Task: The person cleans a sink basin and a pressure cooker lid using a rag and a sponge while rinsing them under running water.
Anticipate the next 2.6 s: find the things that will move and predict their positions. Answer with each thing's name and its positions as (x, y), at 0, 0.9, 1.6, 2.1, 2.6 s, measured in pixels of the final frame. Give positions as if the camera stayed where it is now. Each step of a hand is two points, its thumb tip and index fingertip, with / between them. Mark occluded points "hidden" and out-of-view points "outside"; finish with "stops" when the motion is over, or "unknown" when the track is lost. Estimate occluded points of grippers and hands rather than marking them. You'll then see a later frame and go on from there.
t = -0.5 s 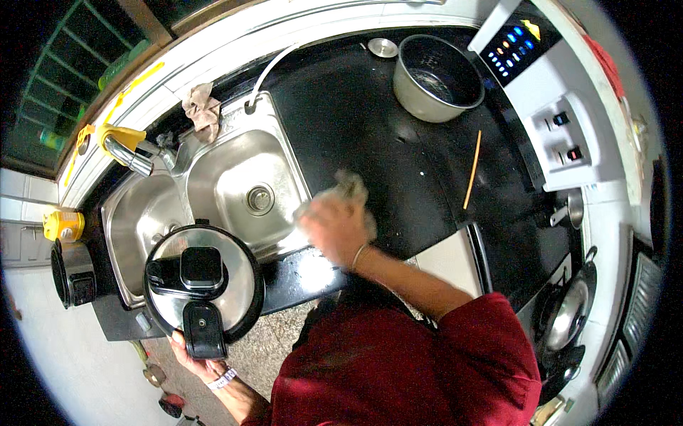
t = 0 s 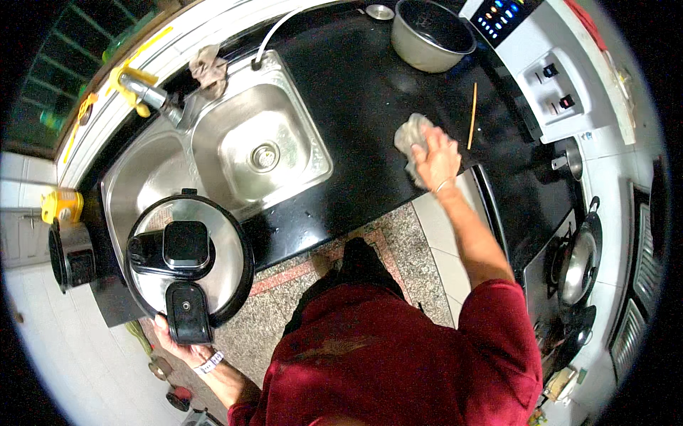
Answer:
steel pressure cooker lid with black handle: (188, 259) (185, 263) (346, 108) (362, 103) (381, 125)
gray-brown rag: (414, 142) (315, 207) (440, 202) (424, 172) (311, 61)
left hand: (152, 323)/(157, 305) (159, 315)/(159, 299) (310, 123)/(316, 121) (341, 130)/(339, 135) (353, 139)/(340, 164)
right hand: (411, 151)/(418, 129) (325, 186)/(310, 182) (454, 187)/(439, 174) (438, 151)/(421, 145) (318, 43)/(308, 28)

